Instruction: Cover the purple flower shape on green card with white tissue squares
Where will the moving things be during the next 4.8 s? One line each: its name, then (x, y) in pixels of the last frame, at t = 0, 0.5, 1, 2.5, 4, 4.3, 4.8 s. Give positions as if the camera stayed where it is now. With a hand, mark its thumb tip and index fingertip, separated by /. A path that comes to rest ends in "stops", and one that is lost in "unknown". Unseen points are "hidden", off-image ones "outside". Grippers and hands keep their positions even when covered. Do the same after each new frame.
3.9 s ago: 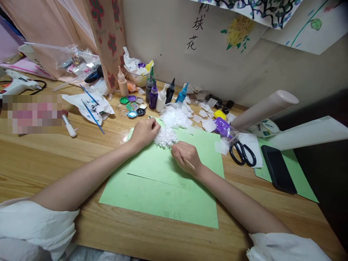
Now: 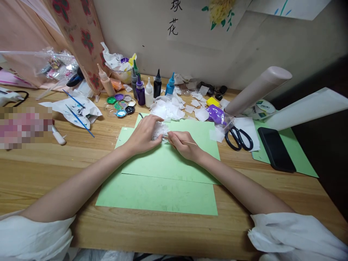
wooden craft stick: (182, 141) (185, 147) (182, 142) (200, 118) (199, 120) (198, 120) (191, 137)
white tissue square: hidden hidden hidden hidden (186, 124) (186, 123) (168, 140)
left hand: (162, 134)/(164, 123) (163, 134)/(164, 123) (162, 134)/(164, 123) (160, 133)/(169, 124) (161, 130)/(163, 118) (147, 115)/(149, 113) (141, 112)/(145, 113)
right hand: (170, 134)/(176, 147) (173, 139)/(178, 151) (171, 131)/(175, 147) (187, 118)/(191, 116) (186, 126)/(193, 119) (186, 126)/(194, 121) (172, 140)/(180, 136)

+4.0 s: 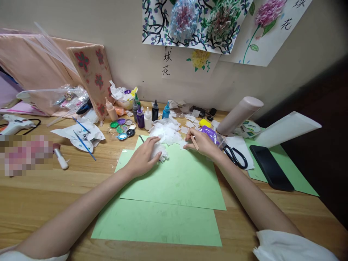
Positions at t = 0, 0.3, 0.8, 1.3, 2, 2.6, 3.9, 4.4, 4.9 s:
wooden craft stick: (194, 141) (194, 141) (187, 159) (187, 166) (179, 167) (182, 179) (178, 177) (174, 178) (182, 180)
white tissue square: (183, 145) (183, 144) (167, 162) (158, 163) (161, 161) hidden hidden hidden hidden
left hand: (160, 152)/(162, 140) (147, 139)/(149, 136) (141, 136)/(145, 136) (148, 139)/(149, 140) (143, 138)/(144, 141) (143, 139)/(144, 141) (143, 139)/(145, 142) (144, 139)/(145, 142) (159, 152)/(160, 141)
right hand: (183, 147)/(188, 140) (183, 147)/(190, 142) (169, 162)/(177, 158) (173, 159)/(178, 170) (165, 159)/(171, 172) (172, 170)/(176, 183) (168, 170)/(173, 181) (162, 169)/(168, 179) (173, 170)/(175, 182)

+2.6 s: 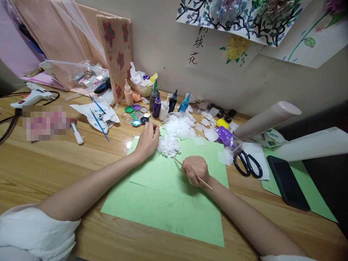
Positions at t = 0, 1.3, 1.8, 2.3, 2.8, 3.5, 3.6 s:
wooden craft stick: (194, 175) (190, 172) (186, 172) (196, 175) (206, 153) (200, 148) (199, 148)
green card with tissue flower: (179, 168) (179, 168) (179, 168) (179, 168) (179, 168) (178, 176) (178, 176)
left hand: (158, 127)/(158, 131) (157, 128)/(158, 131) (158, 128)/(159, 131) (173, 144)/(174, 133) (174, 151)/(179, 141) (153, 143)/(152, 142) (155, 145)/(153, 148)
right hand: (185, 164)/(187, 178) (182, 163)/(183, 174) (176, 161)/(179, 172) (188, 164)/(187, 176) (204, 139)/(197, 158) (206, 137)/(204, 156) (206, 137)/(204, 156)

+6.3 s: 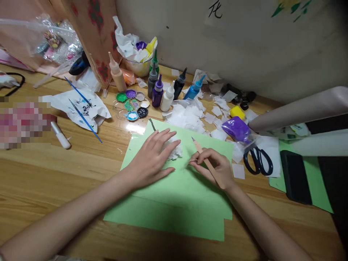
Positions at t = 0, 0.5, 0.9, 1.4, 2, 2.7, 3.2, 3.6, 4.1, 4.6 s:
wooden craft stick: (208, 164) (198, 169) (202, 166) (200, 180) (194, 184) (201, 171) (222, 177) (247, 191) (250, 181) (223, 166)
green card with tissue flower: (179, 168) (179, 168) (179, 168) (179, 168) (179, 168) (179, 168) (179, 168) (186, 174) (195, 172) (190, 175)
white tissue square: (190, 165) (179, 166) (180, 160) (175, 159) hidden hidden hidden hidden hidden hidden
left hand: (173, 165)/(179, 142) (173, 150)/(175, 136) (173, 150)/(174, 137) (173, 150)/(173, 137) (173, 150)/(173, 136) (174, 149)/(173, 136) (174, 157)/(183, 142) (140, 138)/(145, 131) (139, 159)/(147, 147) (136, 159)/(144, 150)
right hand: (191, 164)/(198, 165) (184, 166)/(186, 168) (187, 165)/(189, 167) (189, 172)/(186, 180) (179, 171)/(180, 178) (189, 161)/(189, 175) (215, 162)/(209, 182) (248, 176)/(232, 193) (243, 163)/(233, 163) (215, 161)/(212, 155)

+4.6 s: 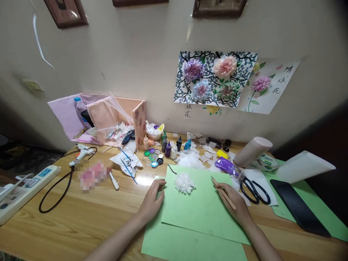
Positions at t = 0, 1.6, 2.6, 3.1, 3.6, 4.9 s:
wooden craft stick: (223, 193) hidden hidden (240, 178) stops
green card with tissue flower: (202, 202) (211, 203) (206, 195) stops
white brush pen: hidden hidden (236, 171) (205, 202) hidden (214, 169)
white pen cap: hidden hidden (233, 179) (196, 200) hidden (182, 208)
bag of purple clay: (225, 166) hidden (219, 158) stops
left hand: (164, 192)/(168, 185) (180, 182)/(170, 187) (171, 177)/(166, 184) (199, 204)/(195, 202) (182, 201)/(175, 213) (183, 206)/(179, 210)

